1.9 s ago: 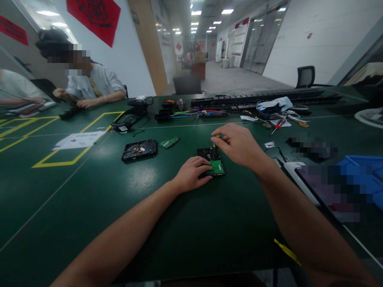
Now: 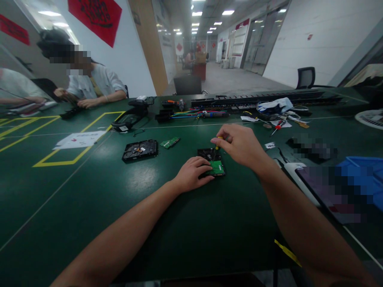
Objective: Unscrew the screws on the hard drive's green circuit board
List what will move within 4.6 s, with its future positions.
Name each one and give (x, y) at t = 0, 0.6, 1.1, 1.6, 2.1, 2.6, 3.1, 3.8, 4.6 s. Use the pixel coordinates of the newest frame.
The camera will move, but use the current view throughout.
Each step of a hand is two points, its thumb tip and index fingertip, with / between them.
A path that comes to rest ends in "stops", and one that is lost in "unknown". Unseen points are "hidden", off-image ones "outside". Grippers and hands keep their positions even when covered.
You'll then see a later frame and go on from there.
left hand: (212, 178)/(214, 170) (210, 172)/(213, 170) (208, 171)/(213, 169) (211, 174)/(214, 171) stops
right hand: (214, 139)/(218, 141) (220, 136)/(213, 135) (219, 136)/(214, 136) (215, 137)/(218, 139) (220, 138)/(214, 136) (215, 140)/(221, 140) (223, 138)/(213, 135) (215, 140)/(219, 139) (220, 138)/(215, 136)

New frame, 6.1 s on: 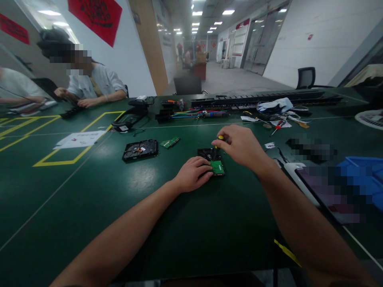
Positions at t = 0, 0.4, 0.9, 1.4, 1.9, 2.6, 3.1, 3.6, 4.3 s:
right hand: (215, 141)/(218, 140) (220, 140)/(211, 136) (214, 141)/(220, 141) (221, 140)/(212, 136) (212, 142)/(219, 142) (214, 144)/(220, 143) (217, 143)/(216, 140) stops

